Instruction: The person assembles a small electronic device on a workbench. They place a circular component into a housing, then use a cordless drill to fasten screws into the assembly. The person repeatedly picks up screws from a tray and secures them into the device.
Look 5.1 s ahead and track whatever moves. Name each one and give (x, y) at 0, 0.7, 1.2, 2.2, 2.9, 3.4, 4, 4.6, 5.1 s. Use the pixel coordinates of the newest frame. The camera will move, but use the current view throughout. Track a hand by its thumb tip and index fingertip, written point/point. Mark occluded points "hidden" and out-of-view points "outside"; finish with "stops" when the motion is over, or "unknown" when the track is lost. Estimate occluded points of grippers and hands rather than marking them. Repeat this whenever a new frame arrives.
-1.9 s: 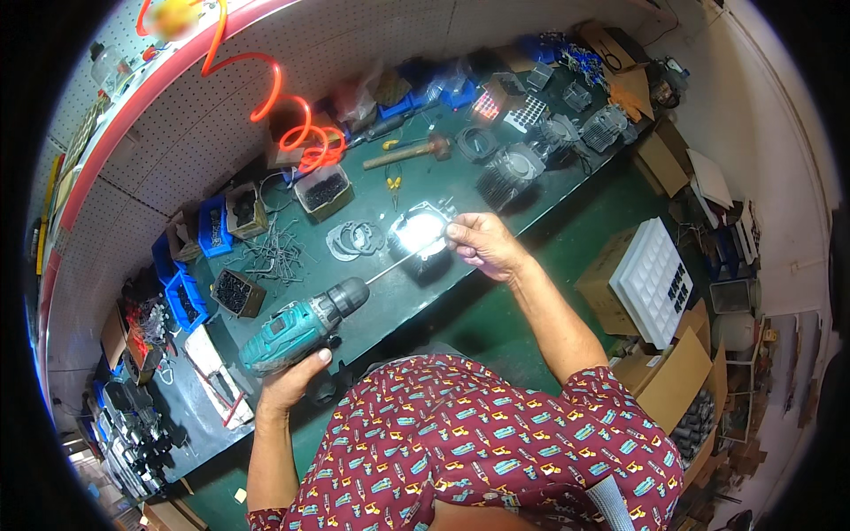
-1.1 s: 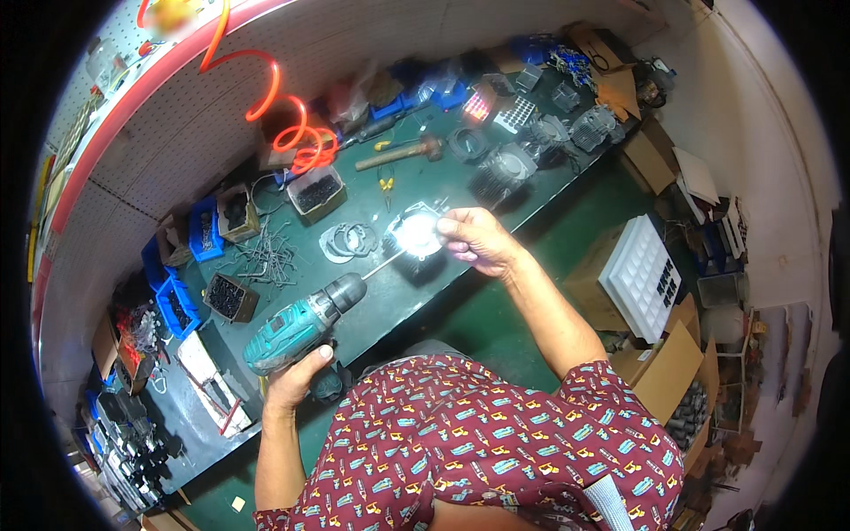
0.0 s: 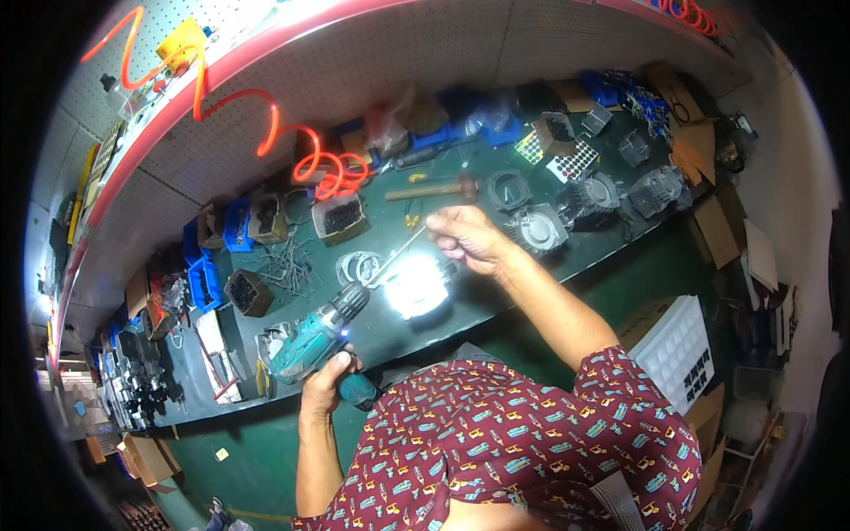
teal cordless drill: (315, 341) (294, 334) (288, 338) (303, 360) (307, 351) (312, 335) (318, 330) (317, 330) (310, 332)
small black screw: hidden hidden hidden (402, 253) (408, 249) (421, 231) (439, 225) (443, 233) (444, 243)
left hand: (345, 357)/(348, 345) (320, 350)/(327, 338) (314, 353)/(321, 342) (326, 373)/(329, 366) (331, 365)/(334, 359) (337, 350)/(341, 343) (344, 346)/(348, 341) (343, 349)/(346, 340) (335, 351)/(335, 343)
right hand: (431, 219)/(431, 228) (439, 213)/(419, 211) (452, 218)/(439, 204) (469, 233)/(467, 229) (467, 228)/(471, 227) (455, 222)/(455, 218) (451, 225)/(447, 218) (458, 230)/(450, 224) (457, 238)/(451, 236)

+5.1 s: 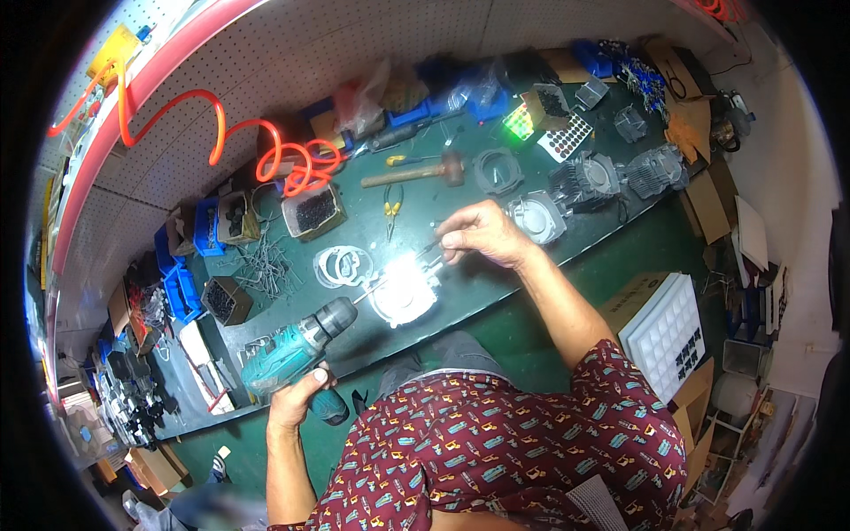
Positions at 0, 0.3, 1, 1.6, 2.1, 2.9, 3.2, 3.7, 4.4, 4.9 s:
teal cordless drill: (292, 353) (293, 353) (299, 353) (301, 349) (297, 336) (299, 317) (296, 313) (286, 338) (288, 358) (289, 374)
small black screw: (432, 246) (432, 245) (434, 244) (427, 240) hidden hidden (407, 186) (381, 218) (380, 237) (381, 255)
left hand: (322, 373)/(320, 361) (325, 374)/(321, 361) (330, 376)/(319, 352) (331, 367)/(327, 357) (329, 353)/(332, 338) (329, 332)/(336, 325) (325, 328)/(335, 319) (315, 349)/(322, 343) (317, 372)/(322, 362) (317, 386)/(323, 378)
right hand: (446, 240)/(439, 235) (447, 238)/(437, 236) (443, 231)/(446, 244) (439, 229)/(437, 237) (423, 199)/(416, 201) (407, 188)/(396, 192) (436, 212)/(437, 208) (443, 228)/(441, 228) (453, 232)/(449, 229) (450, 227)/(449, 224)

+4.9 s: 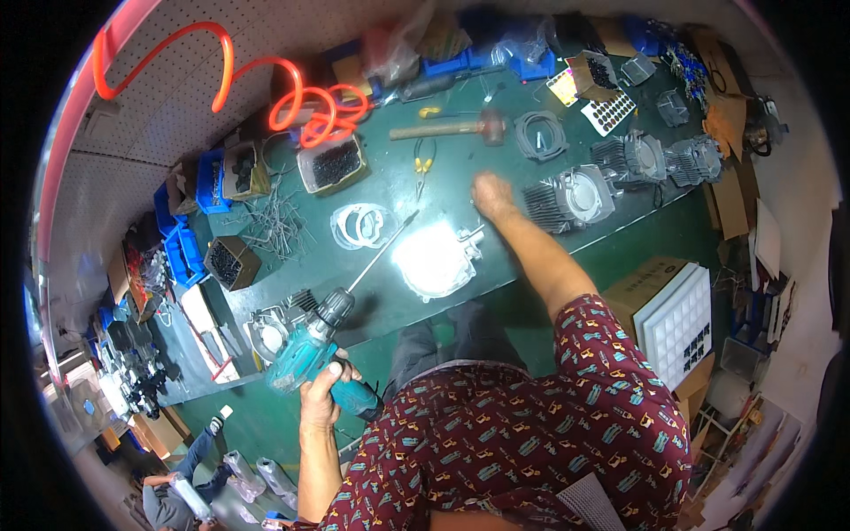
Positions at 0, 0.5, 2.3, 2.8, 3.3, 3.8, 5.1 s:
teal cordless drill: (304, 350) (300, 334) (341, 350) (351, 250) (368, 234) (367, 232) (316, 382)
small black screw: (412, 218) (439, 204) hidden hidden hidden hidden hidden
left hand: (336, 365)/(341, 354) (334, 356)/(340, 340) (358, 366)/(349, 351) (350, 296)/(347, 268) (364, 281)/(362, 249) (370, 279)/(368, 255) (357, 391)/(336, 372)
right hand: (481, 189)/(479, 186) (462, 200)/(461, 192) (440, 250)/(434, 227) (439, 234)/(438, 219) (433, 240)/(432, 223) (438, 239)/(435, 224) (485, 189)/(483, 179)

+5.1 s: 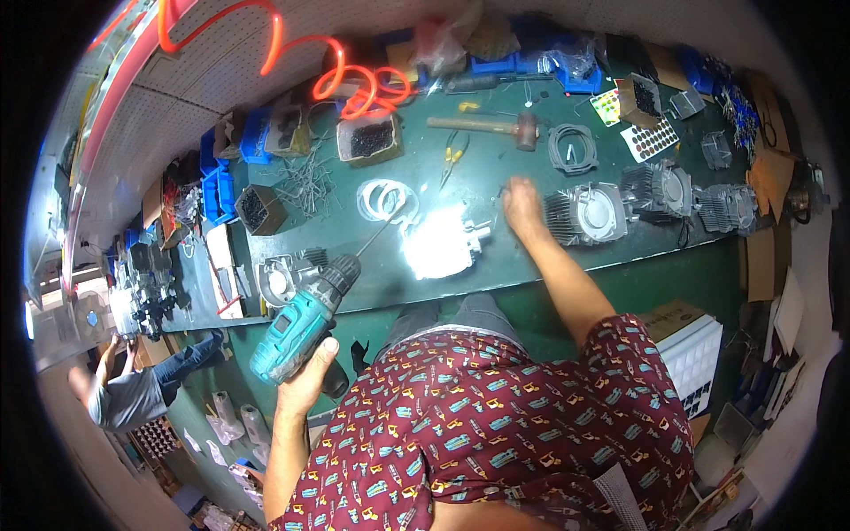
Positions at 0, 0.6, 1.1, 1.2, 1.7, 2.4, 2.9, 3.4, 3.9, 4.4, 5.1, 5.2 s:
teal cordless drill: (300, 325) (296, 329) (224, 330) (215, 333) (193, 341) (185, 318) (173, 297) stops
left hand: (333, 343)/(321, 322) (324, 345)/(315, 320) (237, 338)/(235, 323) (227, 341)/(227, 325) (200, 344)/(209, 335) (188, 322)/(199, 317) (177, 302)/(187, 297) (176, 298)/(185, 292) (180, 302)/(186, 295) stops
right hand: (510, 190)/(511, 180) (407, 190)/(410, 179) (236, 226)/(245, 211) (218, 229)/(228, 214) (214, 229)/(215, 225) (243, 195)/(244, 194) (203, 184)/(203, 188) (192, 198)/(193, 195) (198, 202)/(200, 196) (199, 204)/(203, 198) (200, 221)/(205, 219) (200, 222)/(204, 221)

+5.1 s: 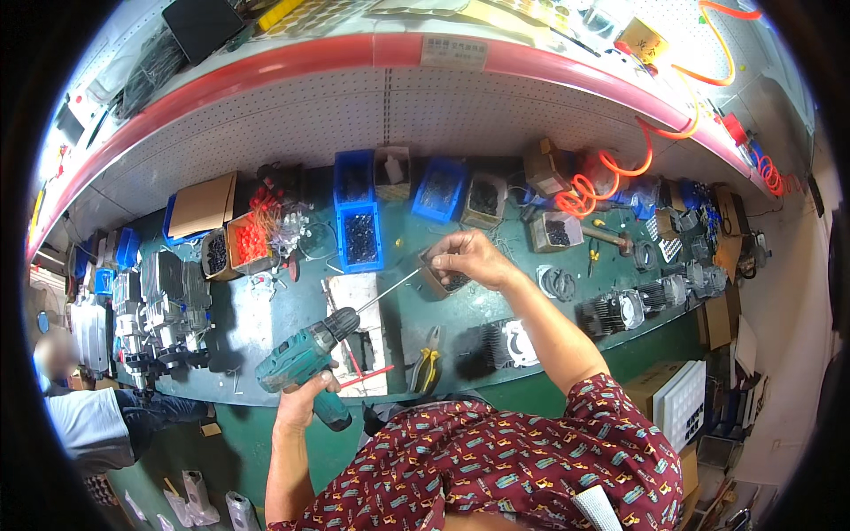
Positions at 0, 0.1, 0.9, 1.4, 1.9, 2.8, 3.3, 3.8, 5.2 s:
teal cordless drill: (300, 357) (300, 358) (312, 358) (312, 357) (318, 354) (321, 349) (320, 349) (311, 358) (299, 369)
left hand: (328, 377)/(329, 364) (329, 378)/(328, 366) (340, 378)/(339, 369) (341, 376)/(342, 365) (346, 375)/(348, 368) (348, 370)/(352, 362) (348, 369)/(351, 361) (337, 377)/(339, 367) (326, 384)/(329, 375)
right hand: (435, 260)/(431, 260) (436, 262)/(432, 262) (446, 271)/(443, 271) (444, 266)/(445, 269) (442, 266)/(444, 269) (453, 249)/(442, 246) (453, 246)/(444, 245) (430, 277)/(428, 270) (401, 273)/(397, 275)

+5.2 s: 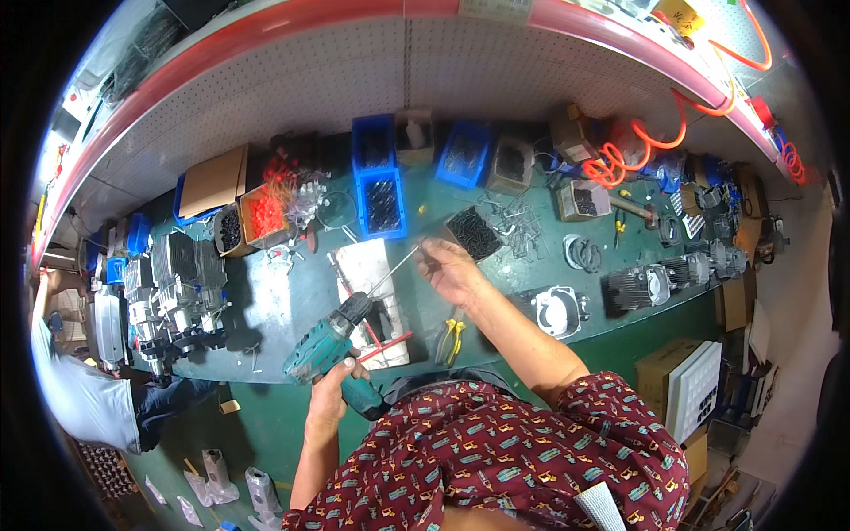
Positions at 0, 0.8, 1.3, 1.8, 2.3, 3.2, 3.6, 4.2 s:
left hand: (349, 361)/(352, 351) (359, 355)/(356, 339) (356, 348)/(355, 334) (351, 356)/(354, 344) (355, 360)/(357, 346) (345, 363)/(348, 348) (349, 366)/(349, 360) (350, 360)/(351, 351)
right hand: (427, 242)/(422, 243) (439, 228)/(433, 230) (442, 232)/(433, 227) (452, 219)/(443, 220) (451, 221)/(447, 222) (451, 240)/(448, 234) (448, 246)/(445, 243) (439, 237)/(443, 244)

